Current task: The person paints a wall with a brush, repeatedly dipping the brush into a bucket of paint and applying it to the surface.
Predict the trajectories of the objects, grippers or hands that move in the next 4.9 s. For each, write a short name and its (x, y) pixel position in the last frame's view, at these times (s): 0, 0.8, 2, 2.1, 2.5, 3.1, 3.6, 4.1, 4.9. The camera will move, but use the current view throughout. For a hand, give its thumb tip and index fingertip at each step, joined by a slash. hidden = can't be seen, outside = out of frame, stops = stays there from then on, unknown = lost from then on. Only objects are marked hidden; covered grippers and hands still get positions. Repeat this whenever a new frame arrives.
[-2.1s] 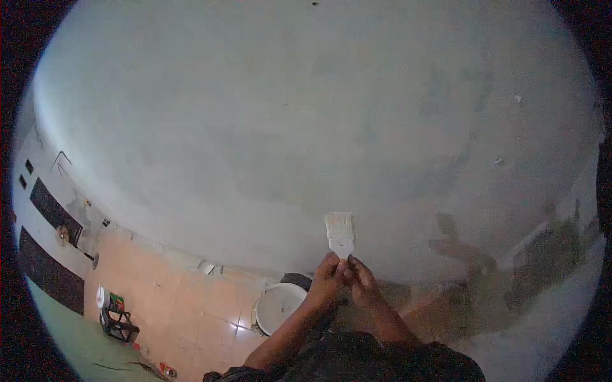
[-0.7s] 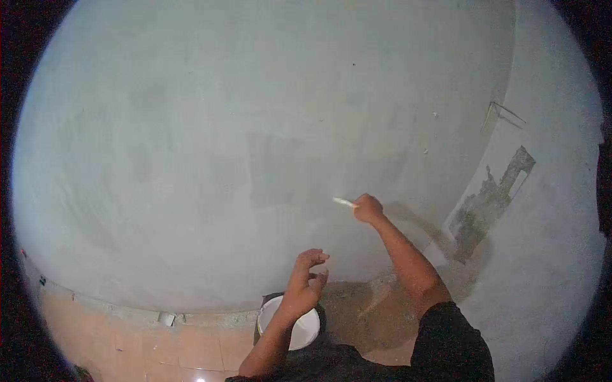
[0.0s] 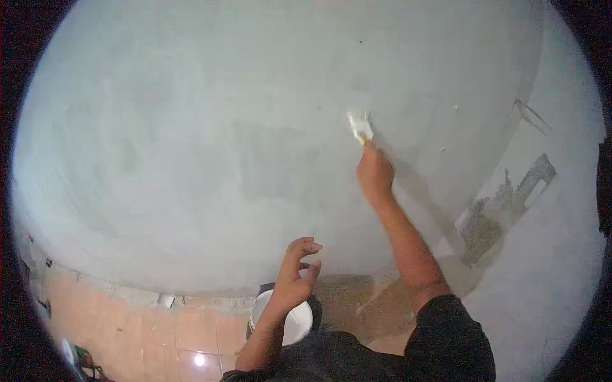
paintbrush with yellow handle: (362, 132) (344, 186) (358, 181) (363, 160) (368, 104) (337, 190) (360, 84) (335, 178) (362, 96)
left hand: (319, 265)/(319, 248) (342, 248)/(344, 233) (355, 249)/(355, 238) (355, 247)/(356, 236) (347, 241)/(344, 231) (327, 256)/(329, 241) (302, 265)/(303, 249) (302, 228)/(303, 204) (361, 202)/(360, 179)
right hand: (366, 155)/(368, 144) (347, 187)/(341, 194) (363, 185)/(360, 195) (370, 166)/(366, 177) (378, 130)/(383, 111) (350, 197)/(351, 193) (361, 104)/(369, 97) (345, 190)/(350, 183) (367, 122)/(368, 111)

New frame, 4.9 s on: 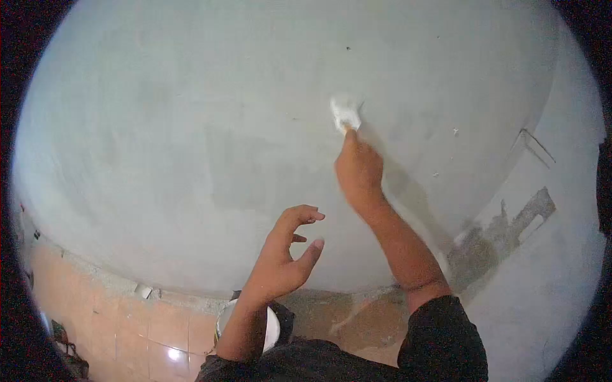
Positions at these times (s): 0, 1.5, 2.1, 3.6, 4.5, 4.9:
paintbrush with yellow handle: (347, 118) (329, 194) (373, 116) (267, 324) (254, 330) (254, 328)
left hand: (319, 242)/(321, 217) (311, 269)/(315, 245) (313, 263)/(320, 239) (241, 338)/(241, 331) (232, 348)/(232, 342) (233, 344)/(232, 337)
right hand: (348, 148)/(351, 136) (336, 210)/(336, 206) (382, 136)/(381, 124) (265, 321)/(266, 326) (261, 338)/(262, 336) (255, 330)/(255, 333)

